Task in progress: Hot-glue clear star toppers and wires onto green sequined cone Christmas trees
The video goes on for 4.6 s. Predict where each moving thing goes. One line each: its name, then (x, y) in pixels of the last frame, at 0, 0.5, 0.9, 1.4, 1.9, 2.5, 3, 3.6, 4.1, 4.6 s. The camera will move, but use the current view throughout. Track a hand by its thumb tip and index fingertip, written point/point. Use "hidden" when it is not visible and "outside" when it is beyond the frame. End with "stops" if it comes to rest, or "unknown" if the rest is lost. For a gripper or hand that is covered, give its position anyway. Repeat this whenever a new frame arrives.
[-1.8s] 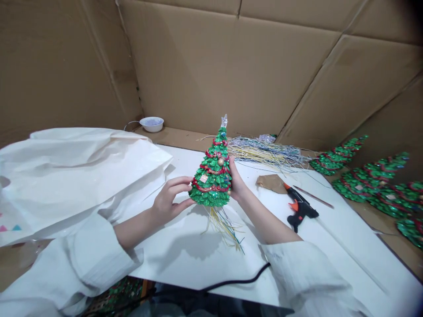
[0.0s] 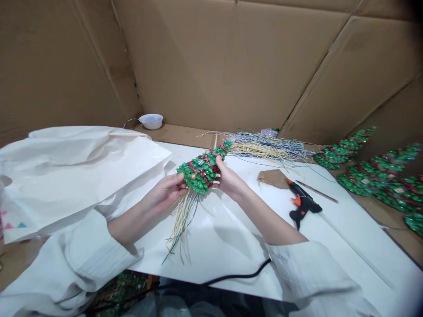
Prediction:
green sequined Christmas tree with clear star and trailing wires: (203, 169) (193, 165) (192, 165) (193, 171) (194, 172) (192, 169) (192, 169) (194, 165) (196, 164) (198, 165)
yellow and white wire pair: hidden hidden hidden hidden hidden (241, 131) (261, 124) (245, 119) (251, 137) (389, 13)
left hand: (191, 175)/(198, 177) (178, 169)/(169, 171) (176, 165)/(167, 172) (179, 168)/(169, 176) (177, 168)/(171, 175) (176, 167)/(168, 174) (175, 166)/(165, 175) (175, 169)/(163, 174) (178, 171)/(167, 176) (179, 173)/(170, 180)
right hand: (217, 153)/(204, 160) (239, 153)/(239, 158) (279, 100)/(275, 107) (237, 142)/(238, 140) (236, 140)/(238, 137) (246, 128)/(243, 126) (261, 110)/(259, 109) (273, 114)/(279, 109) (260, 131)/(262, 129) (414, 65)/(405, 65)

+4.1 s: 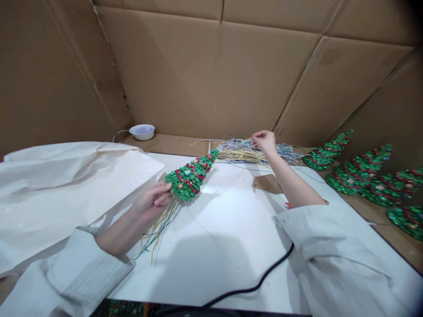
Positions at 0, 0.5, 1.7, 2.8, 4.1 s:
green sequined Christmas tree with clear star and trailing wires: (191, 177) (194, 179) (192, 178) (192, 183) (191, 189)
yellow and white wire pair: (243, 145) (353, 37) (215, 134) (195, 185) (197, 188)
left hand: (173, 186)/(161, 192) (175, 189)/(165, 196) (185, 194)/(186, 183) (186, 195)/(186, 186) (187, 194)/(188, 189)
right hand: (252, 139)/(253, 138) (378, 80)/(372, 81) (249, 156)/(244, 143) (221, 186)/(215, 191) (199, 188)/(196, 190)

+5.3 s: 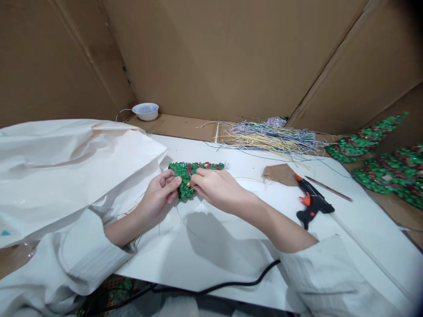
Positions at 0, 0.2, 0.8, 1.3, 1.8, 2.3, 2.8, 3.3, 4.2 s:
left hand: (184, 177)/(181, 182) (184, 177)/(182, 181) (184, 177)/(179, 182) (186, 179)/(188, 181) (188, 183)/(191, 183) (189, 184)/(190, 186) (190, 184)/(188, 187) stops
right hand: (196, 184)/(196, 188) (196, 183)/(196, 186) (199, 174)/(198, 178) (197, 174)/(195, 176) (197, 179)/(194, 183) (201, 176)/(198, 181) (207, 174)/(202, 175) (205, 174)/(207, 179) (201, 171)/(203, 177)

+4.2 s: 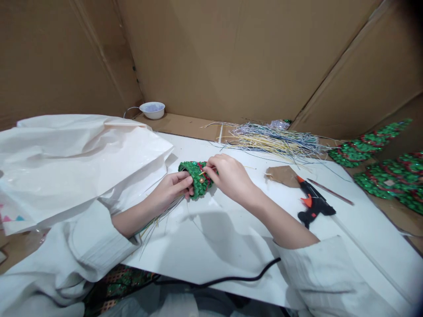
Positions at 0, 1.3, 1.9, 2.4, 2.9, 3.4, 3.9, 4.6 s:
yellow and white wire pair: (217, 170) (215, 171) (213, 173) (207, 175) (207, 176) (207, 174) (204, 176) hidden
right hand: (207, 168)/(208, 174) (216, 168)/(216, 172) (226, 166)/(226, 169) (223, 170)/(222, 171) (221, 174)/(217, 174) (227, 169)/(225, 175) (215, 174)/(216, 179) (209, 175)/(212, 183)

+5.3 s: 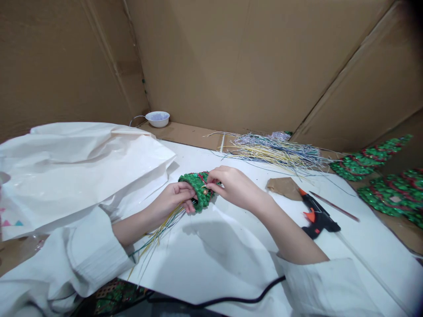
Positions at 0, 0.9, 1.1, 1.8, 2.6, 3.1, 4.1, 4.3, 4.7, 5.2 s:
green sequined Christmas tree with clear star and trailing wires: (200, 188) (223, 171) (222, 170) (221, 169) (220, 167) (221, 170) stops
left hand: (198, 195)/(198, 197) (225, 173)/(224, 173) (225, 172)/(222, 174) (224, 171)/(223, 171) stops
right hand: (210, 184)/(212, 188) (231, 164)/(230, 169) (230, 164)/(229, 168) (231, 164)/(227, 167) (220, 177)/(225, 172) (221, 175)/(222, 169) (220, 174)/(219, 167) (220, 174)/(221, 166) (221, 174)/(221, 168) (222, 176)/(223, 170)

